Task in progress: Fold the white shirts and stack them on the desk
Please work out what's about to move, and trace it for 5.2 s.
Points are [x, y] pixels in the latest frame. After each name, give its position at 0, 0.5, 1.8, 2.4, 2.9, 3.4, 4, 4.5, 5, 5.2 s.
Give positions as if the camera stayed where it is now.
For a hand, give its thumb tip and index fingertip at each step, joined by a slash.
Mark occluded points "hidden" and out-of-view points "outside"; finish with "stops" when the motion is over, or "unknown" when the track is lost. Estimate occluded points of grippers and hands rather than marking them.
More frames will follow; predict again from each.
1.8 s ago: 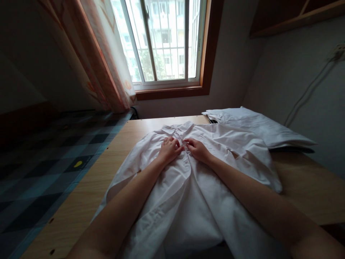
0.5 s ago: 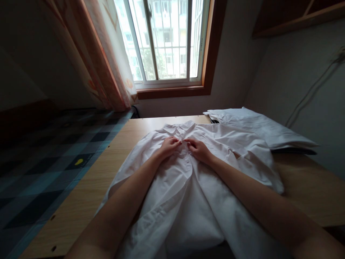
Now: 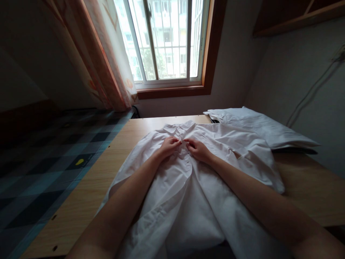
right hand: [187, 146]/[182, 141] [184, 144]/[181, 143] [181, 150]/[183, 151] [183, 150]/[184, 151] [183, 149]/[184, 151] [186, 147]/[182, 142] [186, 148]/[183, 145] [184, 150]/[184, 151] [188, 158]/[186, 158] [187, 143]/[188, 152]

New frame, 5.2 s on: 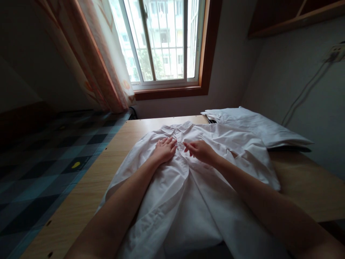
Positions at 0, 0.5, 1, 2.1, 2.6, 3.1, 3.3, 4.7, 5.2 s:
white button-up shirt: [188, 178] [187, 179] [186, 179] [185, 177] [185, 177] [185, 176] [185, 176] [184, 176] [183, 168]
left hand: [176, 147]/[177, 141] [170, 149]/[169, 142] [157, 149]/[155, 140] [177, 146]/[178, 140] [179, 141]/[180, 136] [179, 145]/[180, 139] [181, 143]/[180, 139] unknown
right hand: [185, 144]/[186, 153] [192, 147]/[190, 141] [204, 148]/[202, 140] [179, 147]/[177, 141] [181, 144]/[178, 141] [188, 134]/[191, 129] [191, 133]/[193, 128] [194, 157]/[187, 150] [192, 147]/[186, 141]

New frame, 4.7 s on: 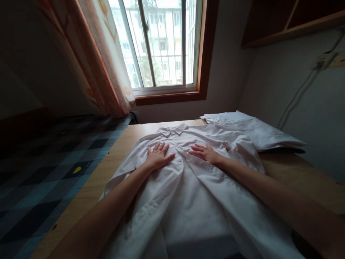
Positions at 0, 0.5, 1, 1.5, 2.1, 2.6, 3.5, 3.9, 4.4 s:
white button-up shirt: [186, 178] [184, 170] stops
right hand: [195, 160]/[188, 153] [193, 150]/[186, 144] [182, 151]/[185, 152] [185, 149]/[185, 151] [184, 152]/[182, 152] [184, 151]/[182, 150] [182, 151]/[179, 150] stops

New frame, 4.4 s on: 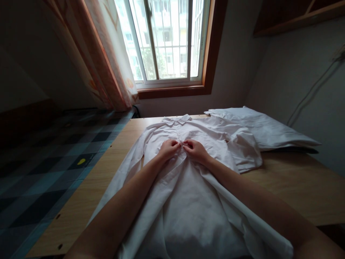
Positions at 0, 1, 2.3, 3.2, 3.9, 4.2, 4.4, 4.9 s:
left hand: [180, 145]/[178, 149] [180, 144]/[179, 150] [179, 145]/[177, 148] [181, 144]/[178, 148] [182, 145]/[177, 148] [183, 147]/[179, 148] [183, 147]/[179, 149] [175, 141]/[175, 139]

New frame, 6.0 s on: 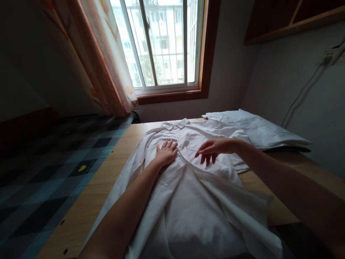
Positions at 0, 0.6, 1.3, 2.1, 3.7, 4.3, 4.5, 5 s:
white button-up shirt: [185, 168] [185, 165] [184, 159] [186, 162] [184, 163] stops
left hand: [177, 149]/[177, 144] [175, 147]/[175, 141] [174, 145]/[173, 146] [174, 172]/[173, 169] unknown
right hand: [197, 155]/[195, 159] [191, 152]/[191, 143] [189, 143]/[190, 137] [217, 156]/[220, 159] [268, 196]/[263, 192] [242, 165]/[232, 162] [193, 144]/[192, 147] [193, 155]/[194, 147]

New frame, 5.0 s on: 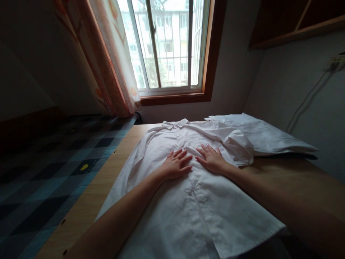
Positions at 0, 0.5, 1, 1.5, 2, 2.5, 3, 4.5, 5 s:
right hand: [195, 157]/[196, 149] [187, 150]/[183, 146] [191, 143]/[194, 138] [202, 140]/[200, 140] [189, 159]/[186, 154] [191, 162]/[189, 161] [185, 167]/[192, 168] [190, 169]/[188, 167] [191, 167]/[187, 166]

